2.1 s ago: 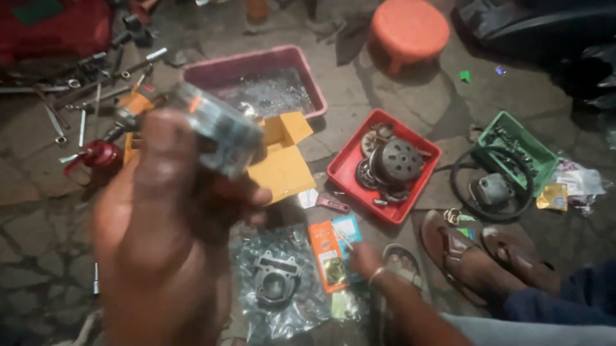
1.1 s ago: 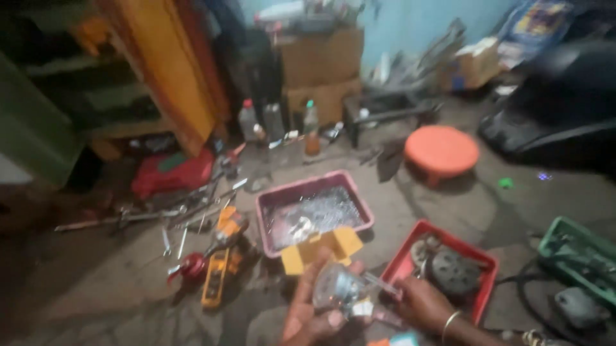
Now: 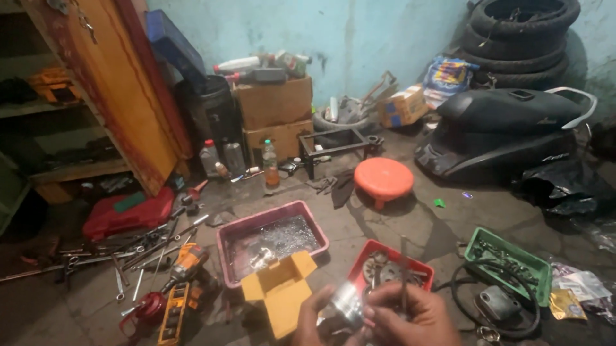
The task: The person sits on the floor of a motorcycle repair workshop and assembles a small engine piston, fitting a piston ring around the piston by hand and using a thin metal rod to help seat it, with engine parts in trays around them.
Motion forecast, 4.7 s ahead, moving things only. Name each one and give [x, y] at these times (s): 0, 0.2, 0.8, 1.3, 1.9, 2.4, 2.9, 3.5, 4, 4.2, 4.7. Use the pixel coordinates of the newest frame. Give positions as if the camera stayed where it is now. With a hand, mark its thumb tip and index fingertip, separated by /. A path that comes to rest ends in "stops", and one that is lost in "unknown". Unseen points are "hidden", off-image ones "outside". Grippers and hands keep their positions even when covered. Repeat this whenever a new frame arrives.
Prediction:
silver engine piston: [346, 305] [343, 303] [336, 310] [340, 308] [339, 306] [339, 316] [333, 311] [330, 303] [340, 304] [352, 307] [363, 315]
thin metal rod (green-handled screwdriver): [403, 280] [400, 280] [389, 276] [390, 275] [395, 278] [392, 284] [384, 297] [376, 315] hidden hidden hidden
left hand: [361, 330]/[330, 289] [364, 326]/[327, 287] [357, 322]/[317, 288] [360, 324]/[321, 288] [357, 327]/[324, 291] [362, 337]/[320, 299] [352, 326]/[317, 295] [332, 319]/[307, 283] [338, 317]/[315, 279] [354, 322]/[334, 281] [363, 337]/[347, 286]
right hand: [372, 308]/[369, 297] [369, 312]/[366, 298] [363, 306]/[357, 299] [363, 302]/[359, 299] [363, 308]/[363, 303] [358, 320]/[356, 314] [359, 327]/[347, 313] [360, 335]/[343, 308] [359, 330]/[355, 310] [372, 334]/[364, 313] [377, 338]/[375, 327]

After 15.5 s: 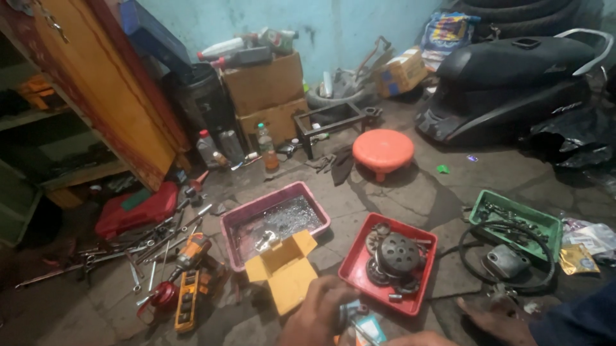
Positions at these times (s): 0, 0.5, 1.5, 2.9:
silver engine piston: [348, 313] [330, 303] [346, 316] [331, 313]
thin metal rod (green-handled screwdriver): hidden [393, 308] [369, 288] [364, 321]
left hand: [354, 322]/[351, 294] [330, 314]/[332, 284] [359, 323]/[344, 279] [336, 316]/[332, 287]

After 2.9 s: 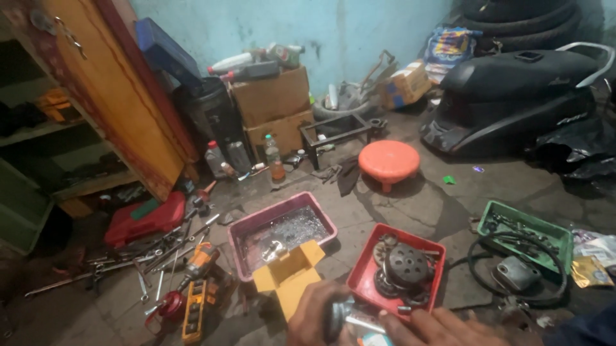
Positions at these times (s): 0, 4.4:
silver engine piston: [340, 316] [352, 328]
thin metal rod (green-handled screwdriver): [372, 326] [371, 297]
left hand: [345, 320]/[341, 291] [364, 314]/[349, 314]
right hand: outside/[391, 319] [368, 340]/[349, 327]

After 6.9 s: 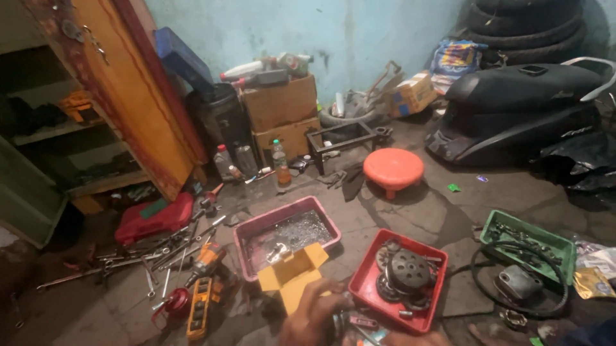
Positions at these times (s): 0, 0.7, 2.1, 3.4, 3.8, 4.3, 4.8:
silver engine piston: [341, 323] [339, 341] [330, 331] hidden hidden [326, 336] [334, 328]
thin metal rod (green-handled screwdriver): [369, 336] hidden [356, 338] hidden hidden hidden hidden
left hand: [352, 319]/[343, 302] [354, 327]/[351, 320] [319, 325]/[339, 305] [341, 321]/[342, 321] [331, 318]/[340, 321] [312, 315]/[334, 315] [314, 310]/[337, 311]
right hand: outside/[388, 344] outside outside [375, 345]/[378, 344] outside outside [339, 335]/[338, 337]

